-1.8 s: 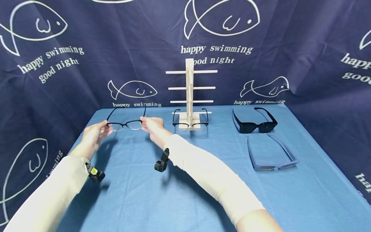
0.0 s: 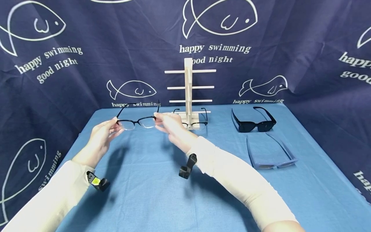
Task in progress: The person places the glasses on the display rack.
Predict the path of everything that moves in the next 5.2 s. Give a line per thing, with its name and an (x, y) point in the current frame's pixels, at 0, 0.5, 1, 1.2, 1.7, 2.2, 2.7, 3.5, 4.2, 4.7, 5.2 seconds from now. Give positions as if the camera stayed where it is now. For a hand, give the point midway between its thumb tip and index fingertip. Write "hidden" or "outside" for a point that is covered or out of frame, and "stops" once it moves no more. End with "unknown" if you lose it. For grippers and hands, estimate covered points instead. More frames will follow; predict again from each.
black half-rim clear eyeglasses: (136, 122) (142, 123) (148, 123) (150, 123) (154, 125) (160, 126) (166, 127) (177, 123) (186, 117) (187, 115) (189, 113)
left hand: (120, 119) (126, 120) (132, 119) (134, 119) (138, 120) (144, 122) (150, 122) (160, 118) (169, 113) (172, 112) (174, 108)
right hand: (157, 114) (163, 116) (170, 116) (172, 116) (178, 117) (184, 118) (190, 119) (202, 116) (209, 110) (210, 109) (210, 106)

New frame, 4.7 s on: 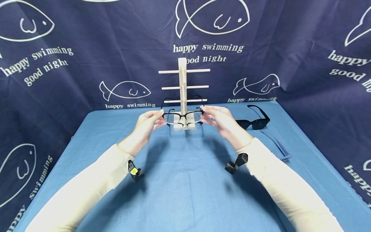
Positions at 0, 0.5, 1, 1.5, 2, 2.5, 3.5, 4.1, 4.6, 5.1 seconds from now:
left hand: (167, 112) (169, 108) (169, 108) (170, 108) (170, 108) (166, 109) (176, 122) (187, 127) (194, 132) (203, 133)
right hand: (205, 108) (205, 105) (205, 106) (206, 106) (206, 106) (207, 105) (220, 110) (228, 114) (239, 117) (249, 117)

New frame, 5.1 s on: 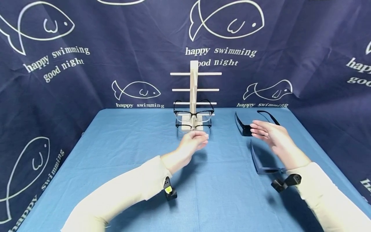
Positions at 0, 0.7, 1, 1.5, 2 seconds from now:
left hand: (211, 136) (223, 140) (230, 142) (241, 147) (247, 154)
right hand: (260, 122) (272, 128) (279, 130) (287, 135) (297, 140)

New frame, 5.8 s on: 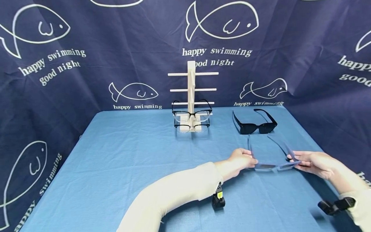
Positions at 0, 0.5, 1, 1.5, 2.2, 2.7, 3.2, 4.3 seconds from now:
blue-framed sunglasses: (277, 167) (277, 160) (278, 155) (277, 150) (271, 142) (265, 137) (258, 133) (240, 125)
left hand: (260, 159) (259, 151) (259, 146) (256, 141) (251, 134) (243, 128) (237, 124) (220, 116)
right hand: (296, 156) (299, 149) (302, 146) (304, 140) (301, 134) (296, 129) (288, 124) (269, 114)

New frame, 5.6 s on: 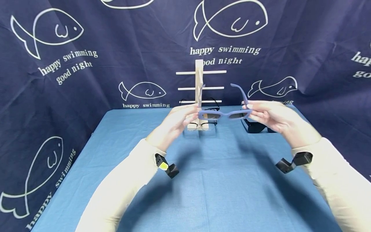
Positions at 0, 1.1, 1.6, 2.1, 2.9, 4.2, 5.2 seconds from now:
blue-framed sunglasses: (225, 115) (208, 108) (204, 103) (202, 99) stops
left hand: (202, 107) (186, 101) (183, 97) (181, 94) (181, 95) (177, 97) (182, 109)
right hand: (252, 103) (234, 97) (231, 94) (227, 90) (225, 92) (229, 92) (233, 98)

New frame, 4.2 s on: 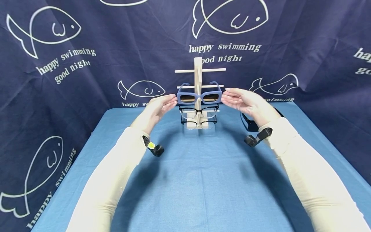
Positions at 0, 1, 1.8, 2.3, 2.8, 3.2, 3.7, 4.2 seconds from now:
left hand: (176, 96) (182, 108) (200, 114) (211, 117) (221, 121) (227, 124) (232, 126) (236, 125)
right hand: (229, 90) (233, 97) (243, 101) (254, 100) (265, 102) (268, 103) (274, 104) (276, 102)

